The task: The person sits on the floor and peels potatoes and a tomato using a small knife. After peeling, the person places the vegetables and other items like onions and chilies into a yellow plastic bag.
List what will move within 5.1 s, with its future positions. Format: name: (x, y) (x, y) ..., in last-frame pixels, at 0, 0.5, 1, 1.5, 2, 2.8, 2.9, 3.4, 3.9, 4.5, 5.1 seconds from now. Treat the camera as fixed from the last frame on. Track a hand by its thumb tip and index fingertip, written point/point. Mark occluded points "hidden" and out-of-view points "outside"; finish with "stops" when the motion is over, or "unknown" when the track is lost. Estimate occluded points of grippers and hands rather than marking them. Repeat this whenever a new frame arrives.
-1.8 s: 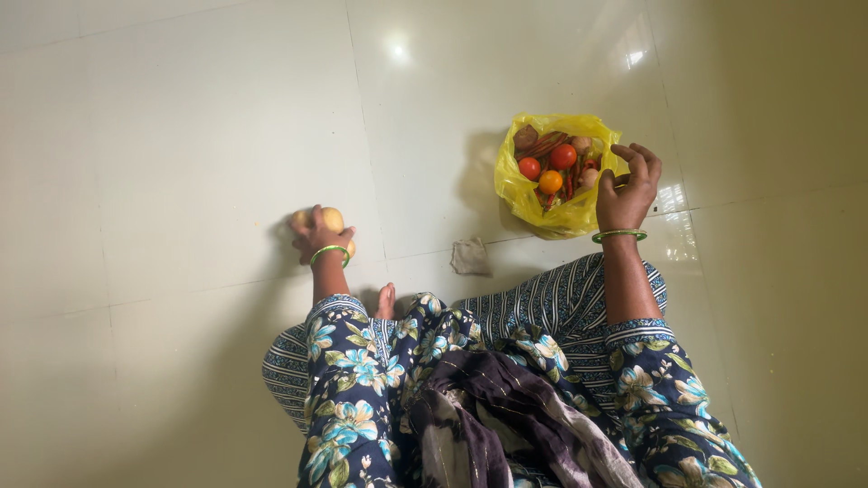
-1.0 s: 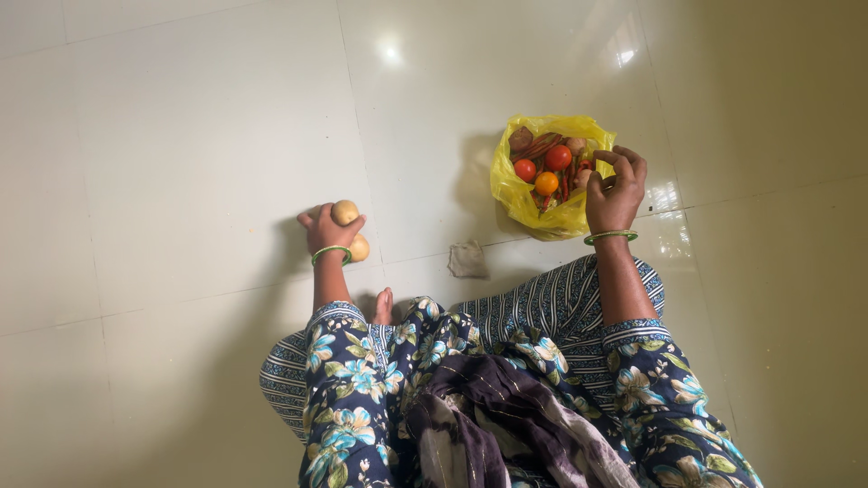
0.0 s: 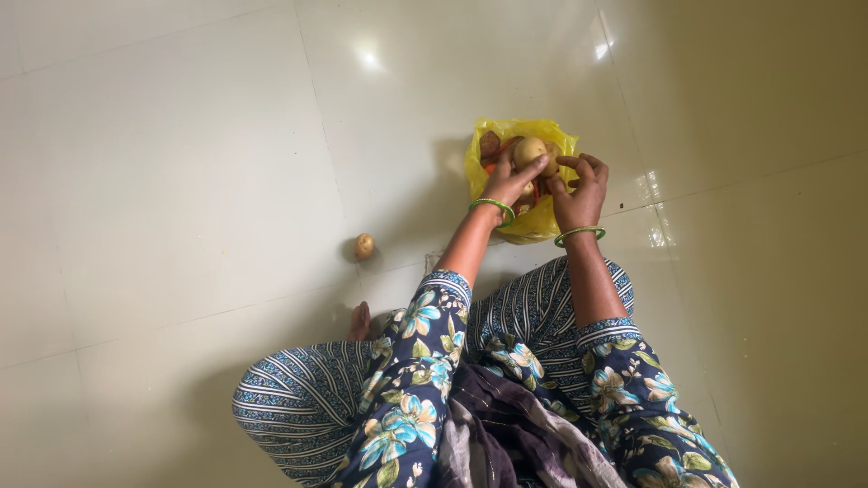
orange tomato: (514, 190) (514, 190) (514, 190) (514, 190) hidden hidden hidden (500, 189) (377, 211) (336, 259) (357, 256)
small grey cloth: (433, 262) (433, 262) (433, 262) (433, 262) (433, 262) (433, 262) (433, 262) (433, 262) (433, 262) (433, 262) (422, 285)
handful of potatoes: (530, 153) (538, 178) (538, 178) (538, 178) (538, 178) (534, 178) (537, 177) (527, 178) (520, 194) stops
single pale potato: (364, 245) (364, 245) (364, 245) (367, 241) (459, 203) hidden hidden hidden hidden (491, 223) (491, 223)
left hand: (544, 158)/(533, 141) (511, 191)/(503, 156) (446, 209)/(446, 196) (379, 252)/(359, 236) (474, 212)/(453, 194) (516, 193)/(518, 168) (518, 197)/(518, 168) (501, 197)/(489, 177) (374, 212)/(366, 198) (341, 257)/(332, 241) (366, 252)/(358, 232)
right hand: (555, 177)/(562, 160) (552, 184)/(558, 165) (544, 185)/(552, 168) (546, 185)/(554, 169) (491, 219)/(483, 183) (525, 190)/(531, 164) (531, 191)/(537, 161) (519, 194)/(522, 170) (490, 196)/(490, 178) (512, 199)/(514, 184) (439, 283)/(420, 274)

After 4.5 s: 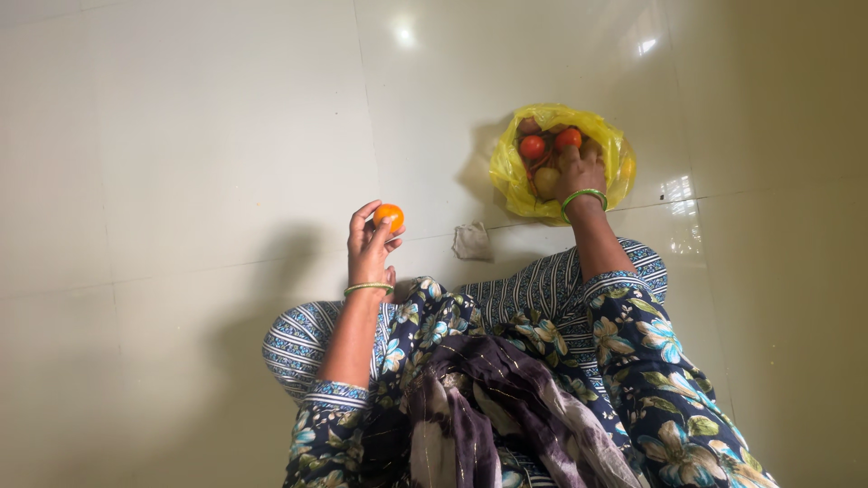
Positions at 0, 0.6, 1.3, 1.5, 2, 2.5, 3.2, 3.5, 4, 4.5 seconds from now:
orange tomato: (388, 218) (412, 213) (415, 209) (420, 211) (451, 218) (454, 218) (459, 219) (441, 212) (451, 214) (462, 216)
small grey cloth: (472, 241) (467, 252) (473, 241) (472, 226) (469, 207) (448, 217) (469, 212) (450, 206) (462, 207) (473, 209)
left hand: (387, 220)/(377, 204) (411, 216)/(404, 196) (424, 216)/(408, 194) (429, 216)/(413, 196) (461, 225)/(443, 206) (463, 231)/(452, 213) (467, 228)/(453, 210) (451, 221)/(436, 207) (471, 229)/(460, 216) (470, 227)/(458, 206)
right hand: (563, 168)/(565, 152) (480, 253)/(460, 243) (480, 242)/(472, 236) (475, 234)/(469, 215) (471, 213)/(469, 190) (452, 237)/(446, 206) (473, 213)/(457, 200) (455, 235)/(453, 199) (460, 228)/(447, 216) (480, 209)/(459, 202)

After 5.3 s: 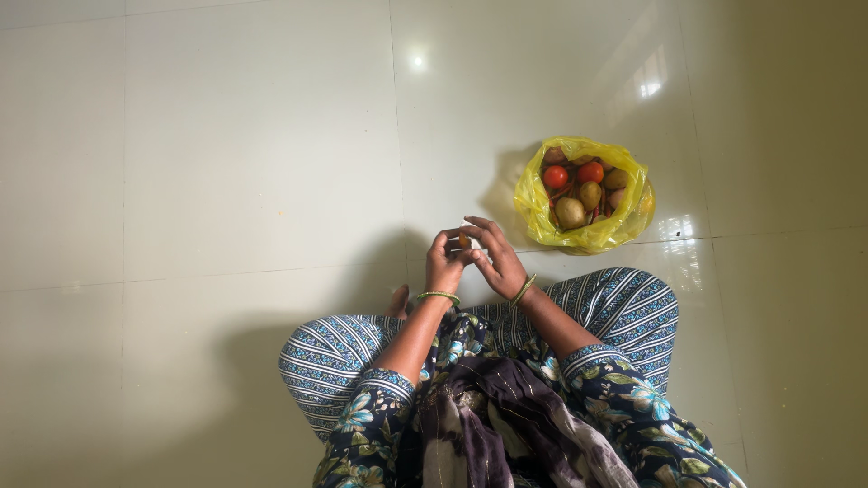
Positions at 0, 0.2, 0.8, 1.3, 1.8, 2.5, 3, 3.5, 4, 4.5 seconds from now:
small grey cloth: (473, 237) (480, 239) (491, 232) (470, 233) (479, 237) (479, 231) (482, 232) (486, 232) (484, 236) (482, 239)
right hand: (472, 252)/(464, 227) (484, 238)/(469, 233) (498, 227)/(474, 226) (471, 252)/(467, 219) (480, 242)/(467, 229) (480, 241)/(472, 219) (482, 241)/(469, 234) (498, 232)/(474, 227) (474, 255)/(464, 234) (494, 237)/(471, 233)

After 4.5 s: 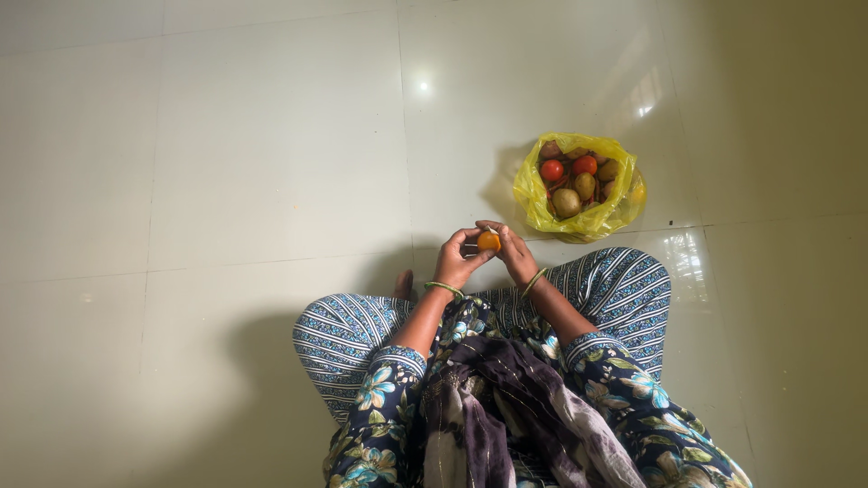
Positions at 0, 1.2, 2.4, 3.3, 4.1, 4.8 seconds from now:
orange tomato: (488, 241) (497, 245) (483, 241) (469, 241) (486, 238) (475, 231)
left hand: (492, 251)/(483, 234) (502, 256)/(489, 235) (495, 250)/(482, 232) (483, 249)/(472, 231) (493, 251)/(480, 230) (485, 243)/(472, 220)
right hand: (504, 228)/(481, 225) (511, 225)/(487, 224) (493, 229)/(476, 223) (488, 240)/(470, 224) (510, 220)/(481, 219) (504, 228)/(481, 218)

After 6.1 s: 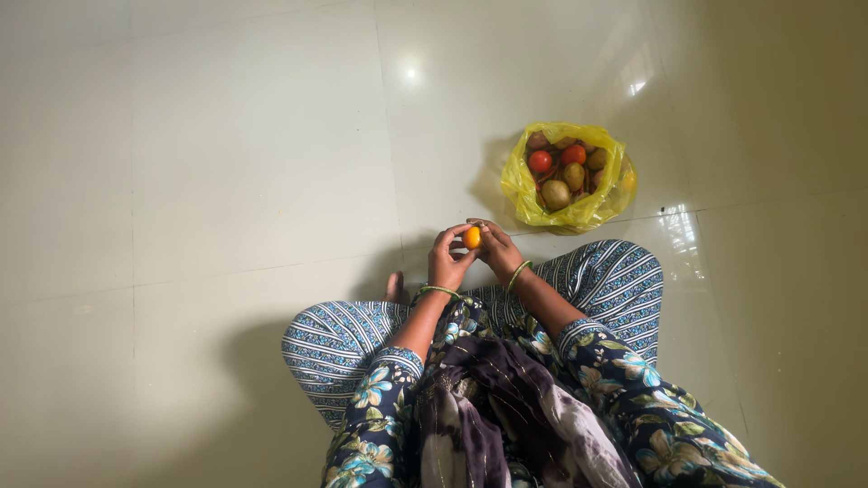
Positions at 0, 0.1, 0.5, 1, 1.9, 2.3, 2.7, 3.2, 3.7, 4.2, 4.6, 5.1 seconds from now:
orange tomato: (471, 237) (470, 238) (465, 235) hidden hidden hidden hidden (544, 207) (488, 219) (514, 236) (503, 226) (498, 234)
small grey cloth: (481, 233) (481, 234) (477, 230) hidden hidden hidden hidden hidden (497, 214) (508, 218) (517, 222) (497, 221)
left hand: (478, 252)/(468, 226) (477, 252)/(469, 226) (473, 247)/(461, 226) (473, 238)/(459, 225) (523, 214)/(523, 201) (528, 200)/(523, 182) (548, 202)/(560, 164) (549, 225)/(550, 165) (493, 228)/(481, 193) (523, 252)/(511, 210) (511, 240)/(498, 212) (507, 243)/(487, 221)
right hand: (485, 228)/(471, 223) (485, 227)/(470, 223) (479, 230)/(467, 220) (469, 239)/(458, 221) (536, 205)/(521, 196) (528, 206)/(520, 195) (547, 187)/(538, 188) (553, 184)/(525, 183) (499, 216)/(486, 200) (520, 206)/(494, 214) (525, 204)/(494, 210) (511, 216)/(487, 210)

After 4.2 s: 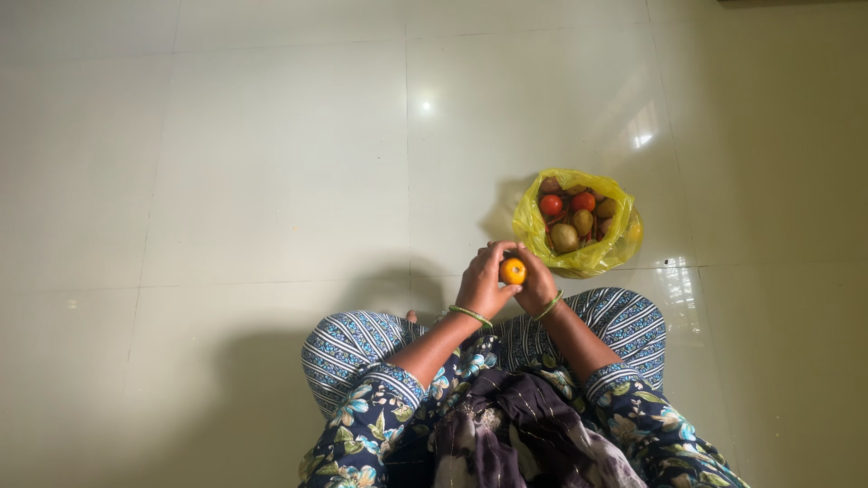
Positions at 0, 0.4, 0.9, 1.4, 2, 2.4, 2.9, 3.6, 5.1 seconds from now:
orange tomato: (513, 271) (503, 260) (497, 267) (507, 265) (491, 260) (510, 271) (508, 264) (491, 259) (490, 259)
left hand: (519, 288)/(512, 246) (509, 275)/(499, 247) (505, 277)/(488, 254) (518, 281)/(507, 250) (496, 273)/(485, 247) (517, 285)/(504, 257) (514, 281)/(506, 249) (491, 277)/(491, 244) (492, 274)/(488, 247)
right hand: (521, 243)/(495, 248) (526, 242)/(495, 244) (511, 252)/(489, 244) (523, 245)/(497, 244) (513, 251)/(492, 244) (525, 244)/(499, 241) (528, 243)/(492, 241) (514, 249)/(489, 243) (506, 253)/(488, 243)

